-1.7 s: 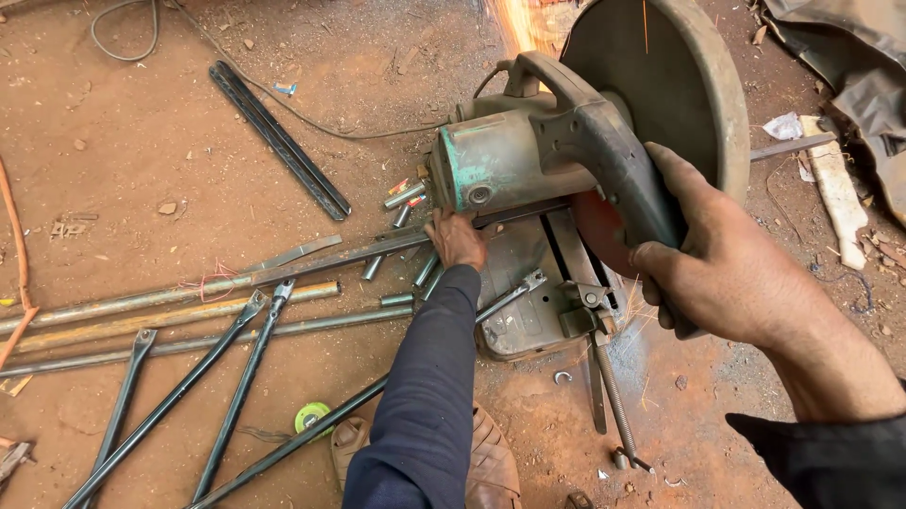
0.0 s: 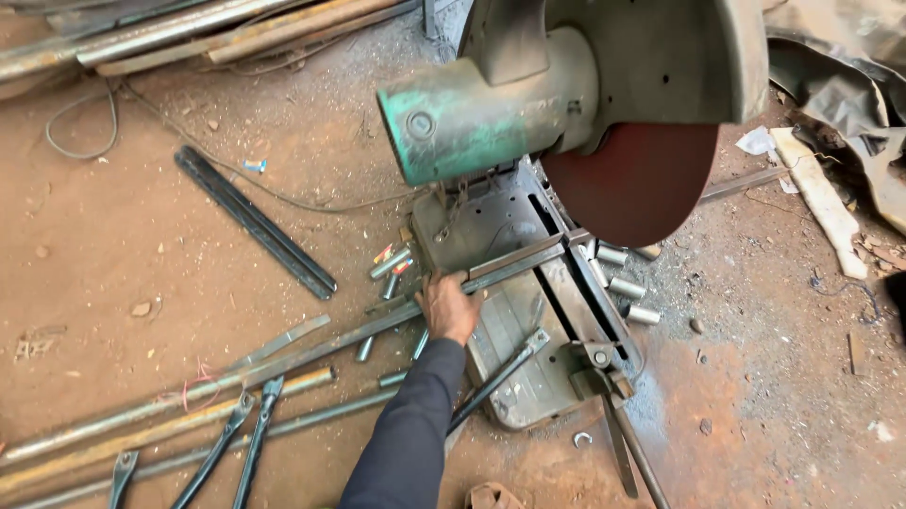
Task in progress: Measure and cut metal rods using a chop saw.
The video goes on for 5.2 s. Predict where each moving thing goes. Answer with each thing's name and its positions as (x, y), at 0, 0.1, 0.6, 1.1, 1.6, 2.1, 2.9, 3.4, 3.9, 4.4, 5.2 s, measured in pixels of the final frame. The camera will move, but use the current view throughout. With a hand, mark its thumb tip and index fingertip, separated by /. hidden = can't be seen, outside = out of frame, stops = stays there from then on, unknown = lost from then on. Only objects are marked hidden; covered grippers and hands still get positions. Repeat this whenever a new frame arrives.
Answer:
short square steel bar: (729, 187) (729, 187) (729, 187) (852, 276) (782, 410) (766, 423) stops
short square steel bar: (413, 308) (411, 312) (421, 302) (426, 301) (437, 288) (443, 289) (483, 281) stops
green and white tape measure: (318, 508) (318, 508) (318, 508) (318, 508) (318, 508) (318, 508) outside (276, 473) (467, 409) (331, 383) (366, 368)
left hand: (482, 291)/(461, 271) (480, 299)/(461, 272) (364, 350)/(351, 324) (310, 362)/(300, 336) (323, 363)/(306, 333) (312, 356)/(304, 336) (314, 489)/(283, 469) (290, 441)/(295, 453) (498, 391)/(485, 375) (347, 374)/(346, 357) (382, 350)/(378, 348)
right hand: (878, 90)/(854, 85) (779, 148)/(760, 149) (605, 195)/(591, 171) (780, 301)/(741, 279) (749, 408)/(741, 365) (775, 407)/(780, 368) (484, 504)/(462, 469) (440, 506)/(427, 466) (505, 391)/(491, 388) (720, 236)/(716, 224) (590, 233)/(587, 249)

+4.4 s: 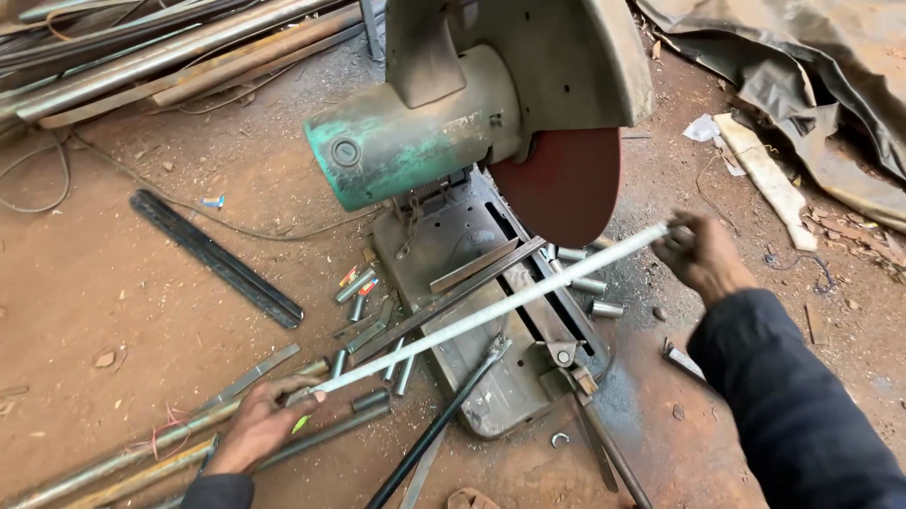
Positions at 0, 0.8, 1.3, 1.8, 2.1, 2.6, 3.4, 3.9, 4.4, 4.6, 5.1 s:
short square steel bar: (446, 300) (446, 300) (446, 300) (446, 300) (446, 300) (446, 300) (446, 300) (456, 285) (538, 344) (634, 350) (874, 391)
green and white tape measure: (297, 411) (335, 394) (328, 369) (305, 372) (305, 374) (301, 372) (298, 450) (301, 488) (301, 488) (301, 488) hidden
left hand: (322, 400)/(321, 384) (357, 372)/(354, 371) (353, 350)/(343, 348) (331, 354)/(324, 353) (330, 355)/(322, 353) (322, 354)/(316, 354) (331, 421)/(317, 396) (377, 370)/(345, 325) (497, 432)/(471, 436) (550, 501)/(531, 479) (380, 504)/(368, 469)
right hand: (674, 222)/(668, 211) (551, 233)/(550, 249) (520, 255)/(534, 262) (511, 257)/(537, 257) (511, 258)/(535, 258) (506, 257)/(533, 259) (629, 324)/(625, 325) (636, 314)/(629, 310) (525, 350)/(491, 363) (628, 349)/(609, 358) outside

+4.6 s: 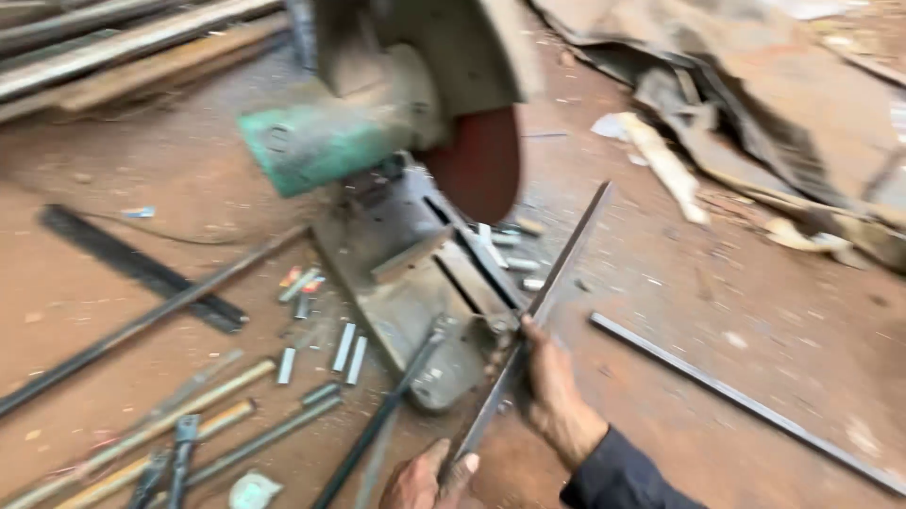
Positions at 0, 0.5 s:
short square steel bar: (535, 318) (737, 341)
left hand: (477, 458)/(464, 448) (324, 486)/(311, 457)
right hand: (537, 322)/(522, 332) (769, 383)/(772, 363)

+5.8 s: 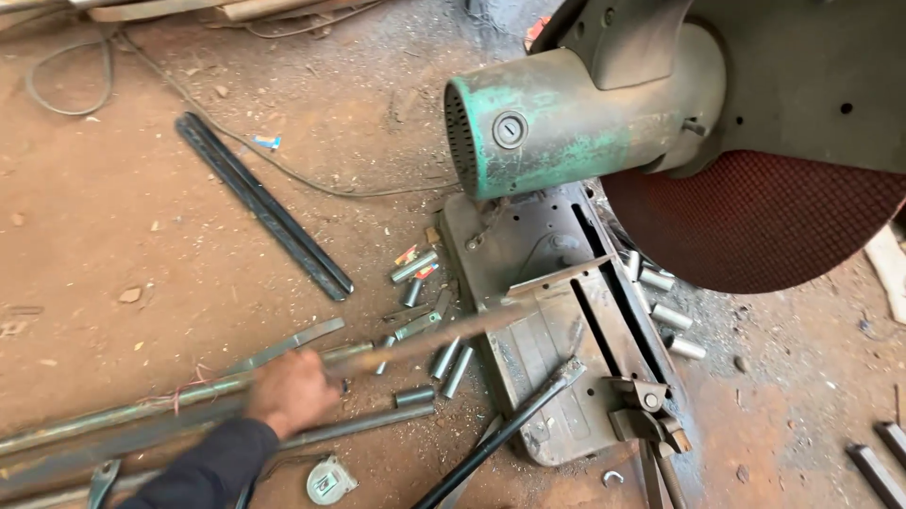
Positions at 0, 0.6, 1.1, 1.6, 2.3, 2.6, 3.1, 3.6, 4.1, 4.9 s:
green and white tape measure: (328, 482) (328, 482) (328, 482) (363, 507) (453, 485) (351, 409) (390, 410) (394, 410) stops
long square steel bar with rusty end: (269, 396) (307, 428) (243, 421) (306, 413) (306, 413) (293, 415) (320, 408) (320, 415) (312, 420) (307, 425)
left hand: (335, 389)/(317, 380) (391, 386)/(383, 337) (278, 439)/(270, 391) outside/(377, 467) (470, 444)/(465, 405) (386, 385)/(381, 378) (408, 372)/(399, 365) (406, 380)/(403, 389) stops

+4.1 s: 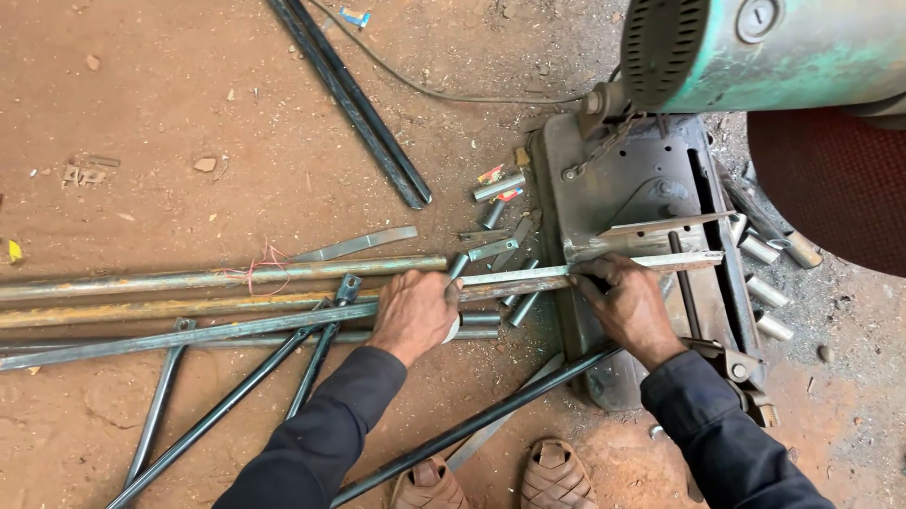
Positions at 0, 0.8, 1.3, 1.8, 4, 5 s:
green and white tape measure: (444, 320) (447, 321) (445, 322) (442, 319) (396, 405) (396, 405)
long square steel bar with rusty end: (354, 311) (348, 316) (359, 315) (369, 313) (386, 288) (415, 289)
left hand: (458, 285)/(447, 302) (459, 286)/(449, 303) (459, 288)/(449, 305) (463, 286)/(450, 299) (456, 284)/(428, 269) (471, 292)/(443, 270)
right hand: (578, 282)/(578, 269) (582, 290)/(573, 275) (620, 365)/(611, 348) (646, 374)/(648, 364) unknown

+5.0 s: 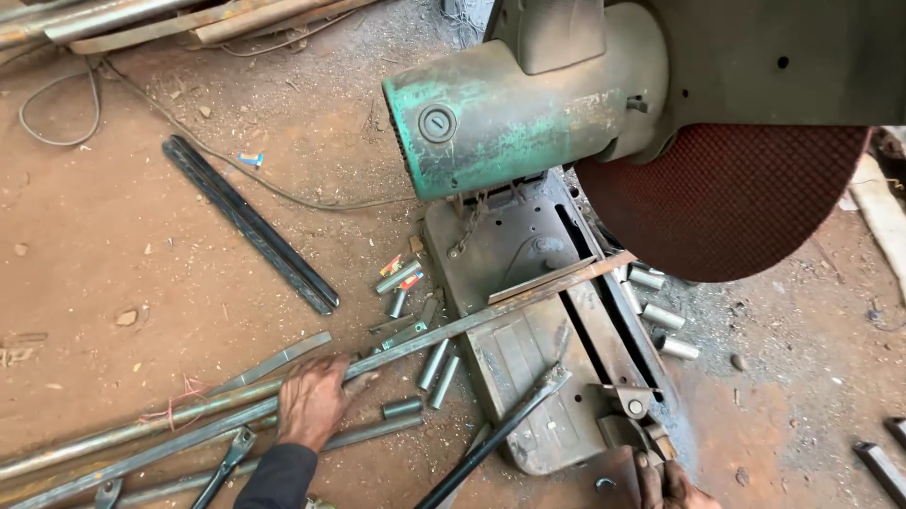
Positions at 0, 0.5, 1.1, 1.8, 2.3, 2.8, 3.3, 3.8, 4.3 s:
chop saw with green motor and red disc: (630, 88) (630, 88) (630, 88) (669, 149) (718, 225) (665, 187) (676, 189) (677, 196) (679, 206)
long square steel bar with rusty end: (311, 387) (313, 386) (312, 391) (297, 385) (301, 381) (288, 384) (311, 368) stops
left hand: (371, 378)/(346, 361) (372, 379)/(347, 361) (379, 377)/(353, 367) (344, 364)/(344, 357) (496, 322)/(469, 318) (501, 307)/(468, 315) (507, 304)/(474, 312) stops

